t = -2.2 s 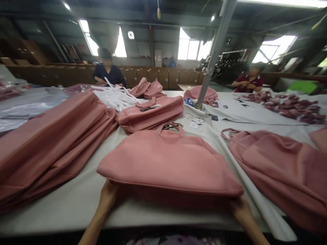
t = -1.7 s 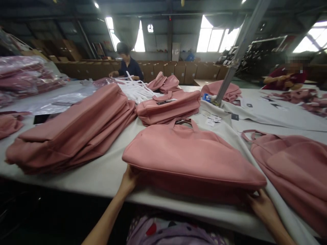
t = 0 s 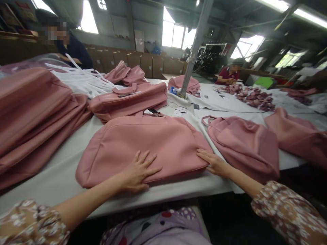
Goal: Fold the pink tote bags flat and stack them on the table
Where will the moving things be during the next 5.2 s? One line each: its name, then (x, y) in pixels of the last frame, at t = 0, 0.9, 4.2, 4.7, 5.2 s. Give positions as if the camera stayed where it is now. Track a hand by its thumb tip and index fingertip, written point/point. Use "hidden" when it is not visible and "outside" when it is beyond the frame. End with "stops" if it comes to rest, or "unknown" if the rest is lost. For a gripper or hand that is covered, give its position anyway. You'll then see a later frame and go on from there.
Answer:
pink tote bag: (146, 150) (166, 151) (129, 147) (131, 146) (122, 149)
left hand: (148, 186)/(162, 168) (147, 173)/(150, 155) (75, 161)/(84, 170) (78, 166)/(79, 175) (74, 171)/(78, 177)

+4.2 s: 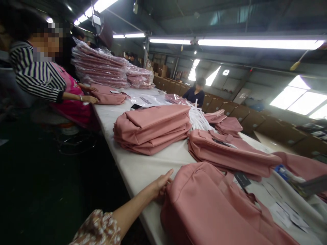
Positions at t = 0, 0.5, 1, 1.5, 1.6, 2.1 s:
pink tote bag: (217, 211) (215, 208) (212, 206) (217, 207) (216, 207) (213, 207)
left hand: (175, 174)/(173, 185) (171, 176)/(167, 183) (166, 176)/(165, 184) (165, 174)/(164, 184) (165, 179)/(163, 188) (173, 203)/(169, 189)

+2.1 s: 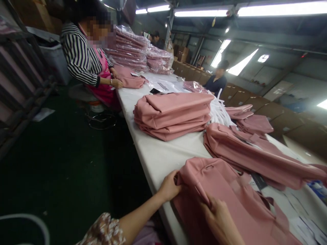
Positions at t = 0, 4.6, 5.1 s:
pink tote bag: (230, 204) outside outside
pink tote bag: hidden (237, 223) (233, 210)
right hand: (198, 201)/(195, 204) outside (278, 195)/(269, 199)

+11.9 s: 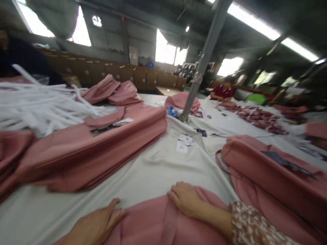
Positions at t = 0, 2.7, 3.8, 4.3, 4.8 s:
pink tote bag: (169, 223) (158, 230) hidden (110, 120) (108, 131)

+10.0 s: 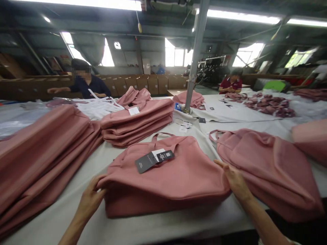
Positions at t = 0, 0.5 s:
left hand: (108, 184)/(106, 176) (116, 193)/(102, 187)
right hand: (230, 166)/(219, 158) (218, 184)/(221, 180)

